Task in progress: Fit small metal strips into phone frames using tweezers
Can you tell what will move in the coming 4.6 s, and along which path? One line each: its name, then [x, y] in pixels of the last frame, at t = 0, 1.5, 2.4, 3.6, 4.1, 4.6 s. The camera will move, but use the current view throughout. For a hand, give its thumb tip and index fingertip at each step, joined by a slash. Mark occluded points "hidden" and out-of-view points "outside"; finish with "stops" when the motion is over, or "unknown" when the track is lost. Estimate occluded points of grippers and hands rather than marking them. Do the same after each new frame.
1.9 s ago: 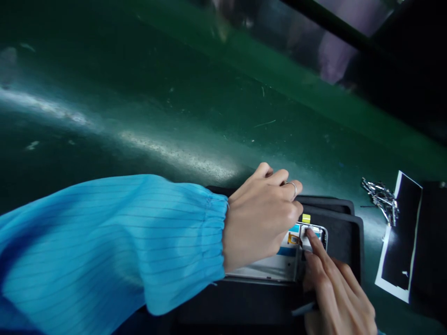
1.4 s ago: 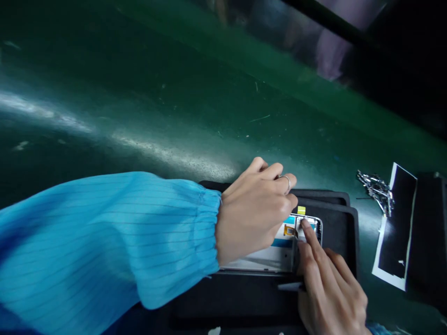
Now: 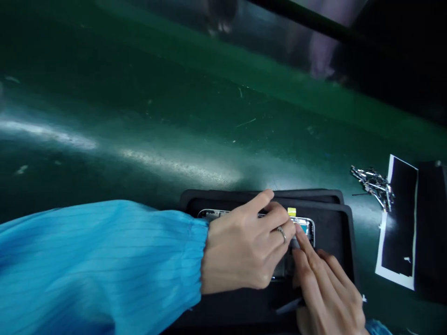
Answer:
black tweezers: [291, 306] [288, 298] [284, 299] hidden [354, 316] hidden
left hand: [287, 242]/[290, 228] [288, 240]/[292, 229] [282, 231]/[285, 226] [306, 225]/[292, 232] [304, 226]/[291, 235] [275, 216]/[270, 220]

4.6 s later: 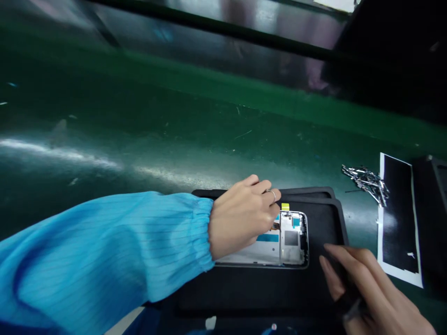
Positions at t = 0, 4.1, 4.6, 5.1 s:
black foam tray: [258, 268] [258, 268] [258, 268] [268, 266]
left hand: [269, 211]/[266, 215] [235, 203]/[241, 188] [235, 192]/[238, 197] [233, 196]/[236, 200]

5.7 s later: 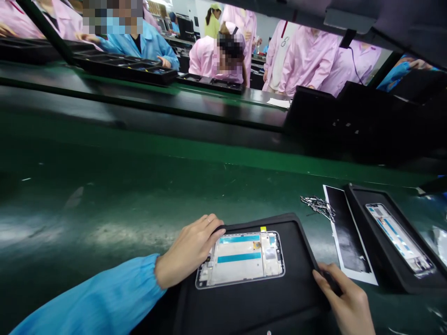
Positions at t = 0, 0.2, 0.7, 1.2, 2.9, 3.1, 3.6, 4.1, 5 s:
black tweezers: [330, 280] [335, 280] [334, 276] [333, 275] [272, 217] [277, 217] [277, 235] [276, 264] [334, 215]
black foam tray: [251, 281] [255, 278] [256, 276] [252, 278] [172, 282] [172, 282] [180, 269] [182, 276] [251, 272]
silver phone frame with blue tape and yellow tab: [241, 259] [245, 260] [246, 259] [244, 260] [168, 254] [168, 254] [175, 248] [176, 252] [239, 268]
left hand: [222, 228]/[224, 231] [224, 228]/[225, 233] [225, 229]/[226, 234] [226, 234]/[226, 232] [197, 148]/[196, 136] [168, 225]/[170, 216] [163, 223]/[166, 221] [160, 227]/[165, 226] [303, 210]/[297, 210]
right hand: [315, 276]/[315, 273] [318, 275]/[318, 271] [320, 277]/[320, 268] [316, 274]/[316, 267] [273, 219]/[276, 215] [280, 218]/[278, 219] unknown

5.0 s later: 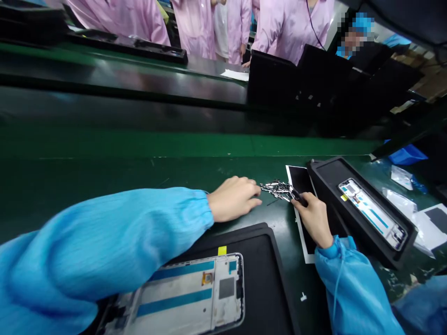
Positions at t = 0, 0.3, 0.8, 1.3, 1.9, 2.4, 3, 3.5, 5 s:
black tweezers: [299, 197] [310, 199] [318, 214] [316, 209] [318, 209] [314, 207] [313, 208] [312, 209] [339, 254]
small thin metal strip: hidden hidden [291, 203] [288, 206] [294, 204] [289, 206] [288, 213] [288, 213] [302, 238]
left hand: [260, 202]/[255, 202] [274, 207]/[273, 205] [290, 207]/[288, 203] [282, 203]/[284, 207] [276, 196]/[285, 198] [287, 202]/[290, 205] [288, 209]/[288, 210] [286, 209]/[286, 210] [303, 252]/[296, 242]
right hand: [291, 196]/[294, 196] [298, 197]/[300, 203] [298, 206]/[296, 209] [294, 206]/[293, 210] [297, 204]/[296, 208] [292, 205]/[291, 208] [290, 208]/[290, 213] [292, 207]/[293, 213] [305, 242]/[300, 241]

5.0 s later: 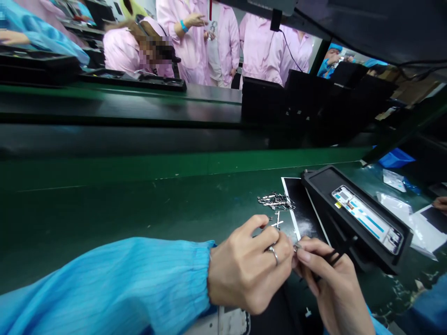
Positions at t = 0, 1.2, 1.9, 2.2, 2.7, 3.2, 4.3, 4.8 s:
black tweezers: [330, 260] [338, 285] [345, 297] [336, 285] hidden hidden [256, 312] [258, 312]
small thin metal strip: [295, 248] [287, 266] [284, 258] [283, 262] [286, 273] [294, 281] hidden hidden
left hand: [293, 260]/[290, 252] [279, 270]/[282, 271] [270, 255]/[279, 258] [280, 265]/[286, 277] [290, 270]/[297, 280] [294, 274]/[298, 280] [218, 282]/[217, 298] [214, 271]/[210, 289]
right hand: [299, 252]/[295, 251] [298, 267]/[295, 263] [296, 274]/[295, 286] [294, 271]/[297, 284] unknown

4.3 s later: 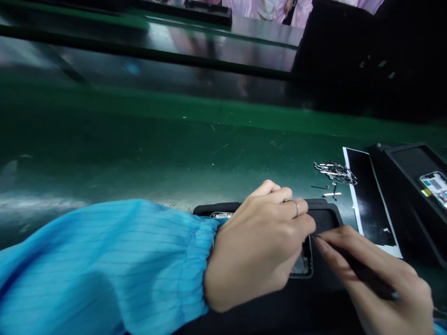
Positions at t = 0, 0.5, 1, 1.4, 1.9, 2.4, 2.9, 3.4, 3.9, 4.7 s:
black tweezers: [360, 269] [339, 266] [296, 304] [290, 301] [288, 302] [296, 298] [294, 303] [289, 303] [296, 290] [287, 287]
left hand: [305, 229]/[300, 242] [281, 217]/[276, 230] [284, 216]/[275, 229] [280, 216]/[276, 229] [280, 220]/[277, 229] [280, 218]/[277, 230] [284, 217]/[280, 228] [286, 218]/[281, 228] [279, 211]/[280, 227] [273, 210]/[273, 222]
right hand: [323, 249]/[318, 246] [319, 251]/[310, 245] [310, 266]/[290, 249] [307, 265]/[288, 247] [309, 268]/[289, 248] [310, 265]/[290, 249] [309, 269]/[290, 250] [311, 272]/[288, 249] [305, 264]/[287, 245] [305, 262]/[283, 241]

